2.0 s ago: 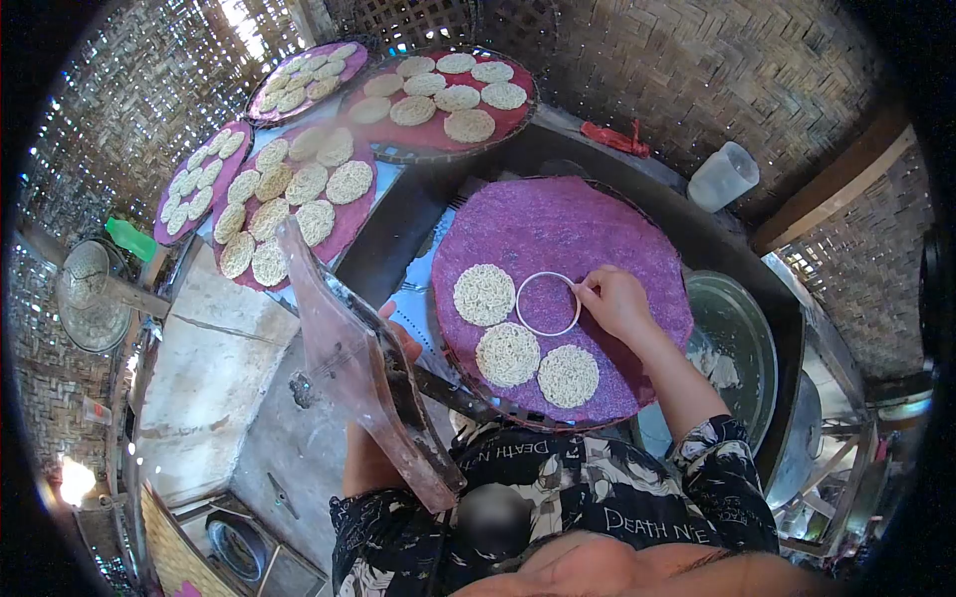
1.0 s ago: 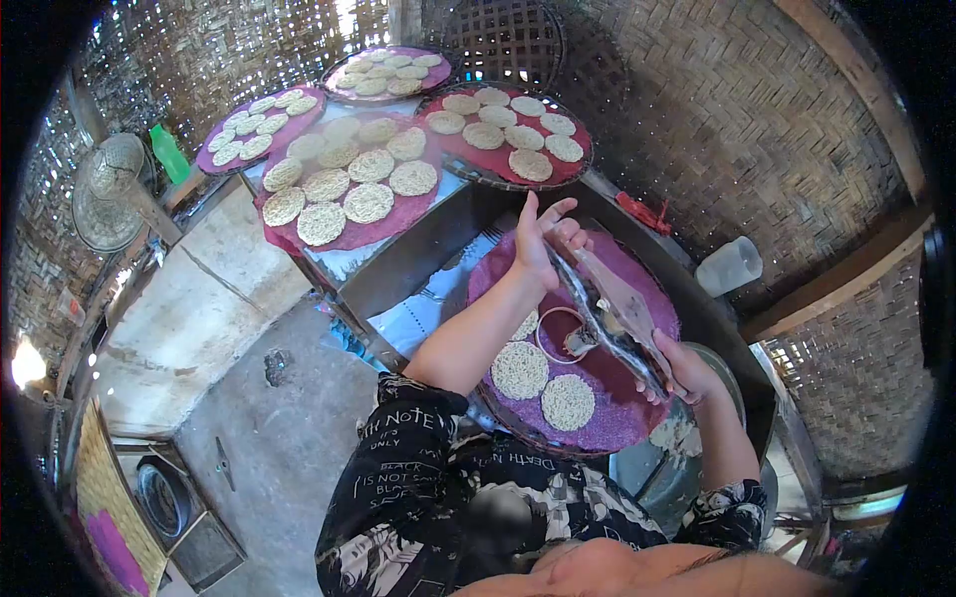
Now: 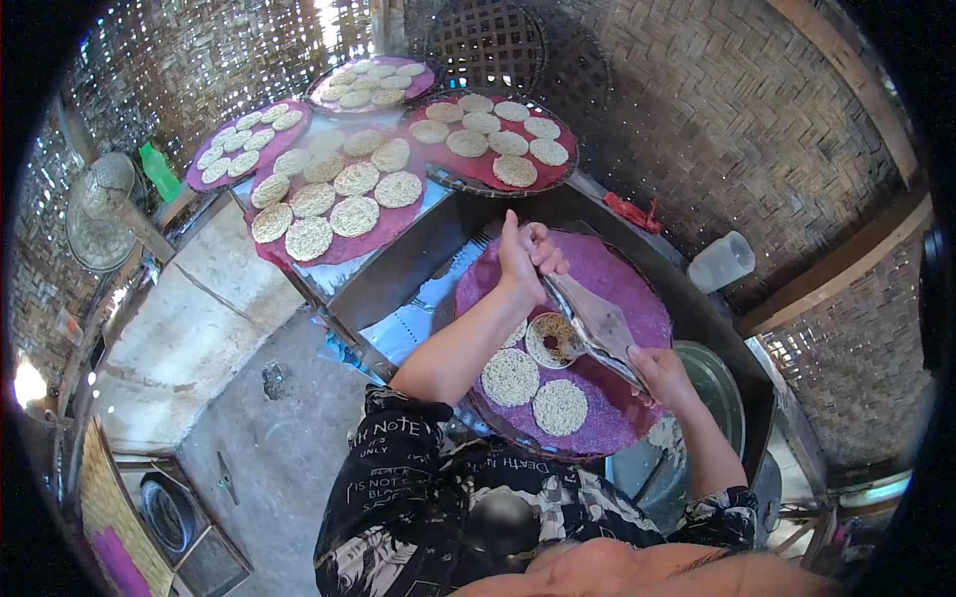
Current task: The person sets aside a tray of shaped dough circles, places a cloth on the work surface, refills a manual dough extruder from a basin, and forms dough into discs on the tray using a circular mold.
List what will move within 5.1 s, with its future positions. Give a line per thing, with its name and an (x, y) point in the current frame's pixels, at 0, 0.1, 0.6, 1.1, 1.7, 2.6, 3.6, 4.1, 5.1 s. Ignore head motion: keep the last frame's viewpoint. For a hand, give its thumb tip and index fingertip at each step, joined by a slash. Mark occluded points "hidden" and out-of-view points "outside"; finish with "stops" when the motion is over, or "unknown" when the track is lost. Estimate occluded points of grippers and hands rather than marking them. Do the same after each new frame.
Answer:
extruder barrel with dark handle: (586, 337) (583, 339) (614, 295) (698, 454) (686, 432) (650, 420) (658, 434) (647, 439) (627, 442)
white plunger with wooden handle: (600, 318) (600, 323) (640, 298) (743, 439) (796, 479) (695, 440) (699, 461) (695, 463) (675, 470)
wooden spatula: hidden hidden hidden hidden (696, 524) (678, 456) (649, 452) (669, 459) (653, 429)
left hand: (507, 211)/(537, 236) (506, 211)/(534, 236) (593, 331)/(607, 294) (662, 434)/(671, 417) (685, 455)/(696, 433) (655, 462)/(656, 423) (659, 485)/(662, 445) (669, 463)/(683, 440) (647, 465)/(662, 450)
right hand: (633, 349)/(631, 376) (627, 352)/(624, 380) (652, 348)/(629, 370) (724, 449)/(763, 425) (827, 512)/(839, 508) (674, 467)/(675, 465) (641, 472)/(648, 464) (674, 481)/(676, 473) (646, 447)/(649, 444)

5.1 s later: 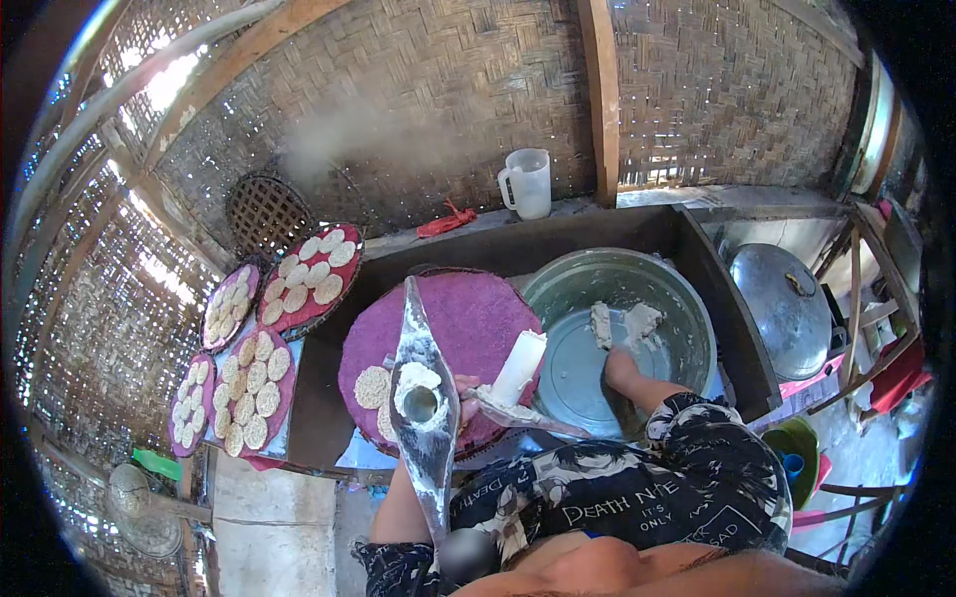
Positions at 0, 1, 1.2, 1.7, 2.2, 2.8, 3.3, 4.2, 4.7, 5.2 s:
extruder barrel with dark handle: (423, 404) (430, 401) (439, 393) (562, 338) (574, 339) (548, 313) (562, 329) (550, 323) (551, 307) (551, 302)
white plunger with wooden handle: (509, 388) (514, 391) (512, 390) (579, 375) (589, 369) (579, 356) (588, 357) (578, 362) (578, 340) (584, 328)
wooden spatula: (606, 343) (596, 357) (604, 358) (672, 296) (628, 299) (652, 290) (676, 259) (614, 292) (606, 247) (609, 304)
left hand: (478, 404)/(463, 387) (484, 403)/(473, 387) (482, 397)/(474, 383) (569, 350)/(558, 320) (588, 346)/(579, 316) (553, 314)/(556, 296) (565, 321)/(562, 303) (557, 321)/(555, 306) (538, 298)/(538, 285) (531, 283)/(542, 276)
right hand: (611, 362)/(614, 357) (606, 377)/(605, 368) (619, 368)/(614, 366) (718, 313)/(698, 308) (647, 303)/(636, 287) (700, 282)/(700, 263) (630, 317)/(620, 310) (634, 295)/(634, 286) (632, 274)/(639, 260) (619, 314)/(628, 306)

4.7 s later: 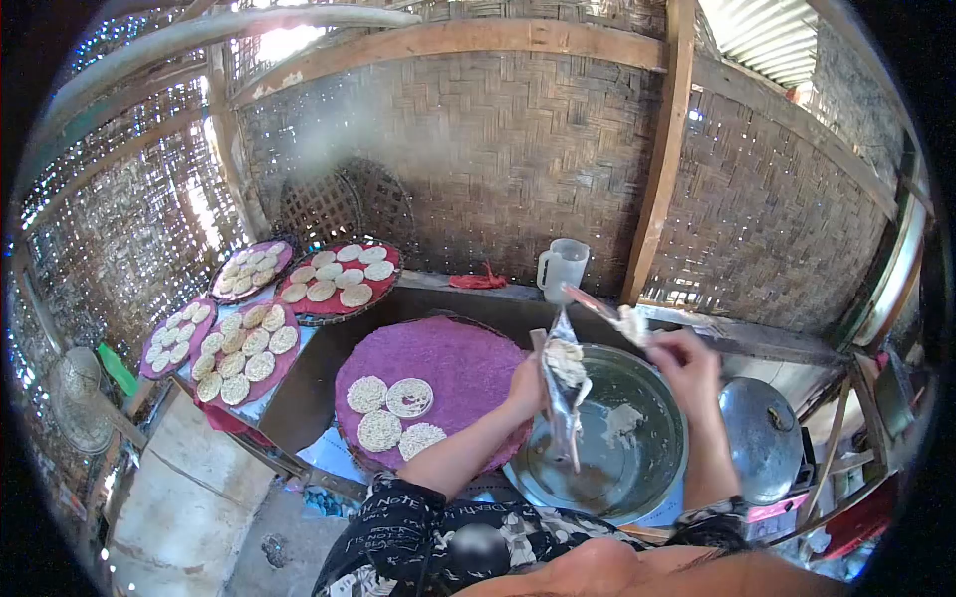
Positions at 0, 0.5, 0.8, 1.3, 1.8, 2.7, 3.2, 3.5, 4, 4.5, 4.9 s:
extruder barrel with dark handle: (563, 376) (563, 373) (551, 372) (553, 372) (503, 348) (466, 325) (519, 377) (521, 389) (335, 391) (296, 396) (300, 395)
white plunger with wooden handle: (578, 410) (584, 403) (575, 403) (575, 405) (556, 407) (528, 373) (564, 335) (559, 323) (426, 363) (391, 385) (393, 386)
wooden spatula: (633, 328) (619, 380) (621, 370) (628, 377) (643, 378) (588, 432) (593, 421) (602, 407) (588, 456) (630, 460) (615, 442)
left hand: (556, 364)/(557, 354) (551, 351)/(561, 349) (552, 366)/(551, 355) (545, 353)/(556, 349) (530, 378)/(536, 361) (485, 347)/(485, 342) (519, 346)/(523, 335) (524, 361)/(517, 350) (378, 402)/(361, 380) (341, 408)/(326, 398) (338, 410)/(326, 398)
right hand: (648, 355)/(655, 345) (624, 391)/(634, 385) (628, 386)/(636, 383) (637, 390)/(644, 390) (651, 397)/(654, 393) (601, 448)/(604, 441) (603, 438)/(603, 442) (615, 424)/(616, 425) (595, 461)/(598, 457) (637, 461)/(646, 458) (615, 449)/(625, 448)

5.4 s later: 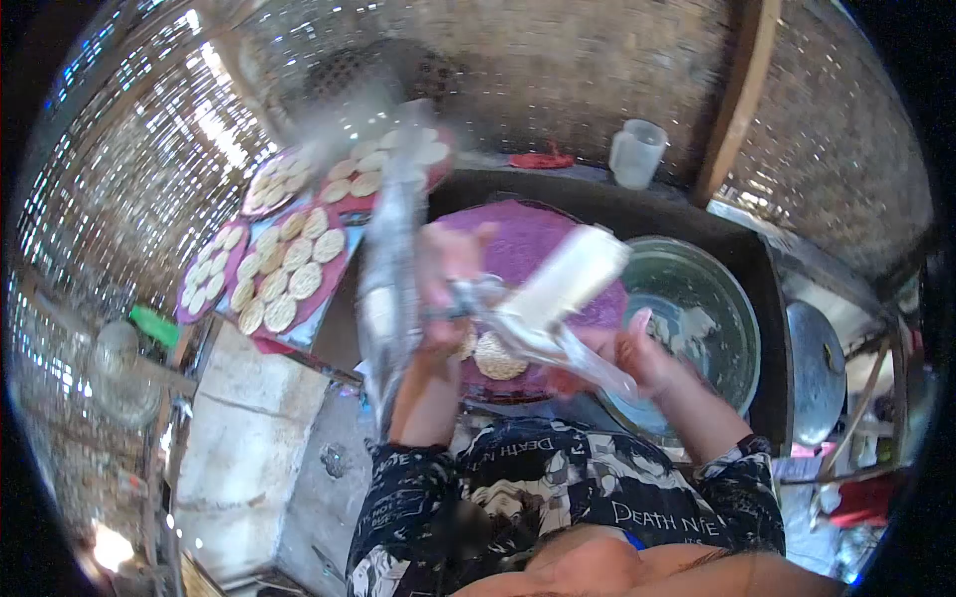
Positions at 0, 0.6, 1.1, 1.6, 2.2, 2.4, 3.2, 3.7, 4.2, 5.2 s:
extruder barrel with dark handle: (388, 291) (415, 308) (417, 304) (423, 270) (486, 268) (481, 267) (469, 280) (508, 247) (520, 264) (500, 287)
white plunger with wooden handle: (541, 306) (475, 298) (423, 296) (482, 264) (504, 238) (500, 241) (485, 257) (544, 230) (557, 251) (535, 273)
left hand: (462, 340)/(452, 300) (438, 327)/(436, 294) (451, 325)/(447, 282) (395, 259)/(431, 212) (409, 173)/(432, 182) (407, 178)/(426, 192) (404, 191)/(417, 210) (398, 216)/(407, 217) (401, 192)/(404, 189) (404, 193)/(402, 196)
right hand: (635, 311)/(555, 329) (479, 327)/(494, 223) (436, 361)/(417, 300) (503, 320)/(487, 308) (533, 262)/(533, 293) (523, 265)/(528, 297) (505, 295)/(521, 308) (565, 285)/(549, 271) (579, 311)/(557, 294) (556, 335)/(546, 317)

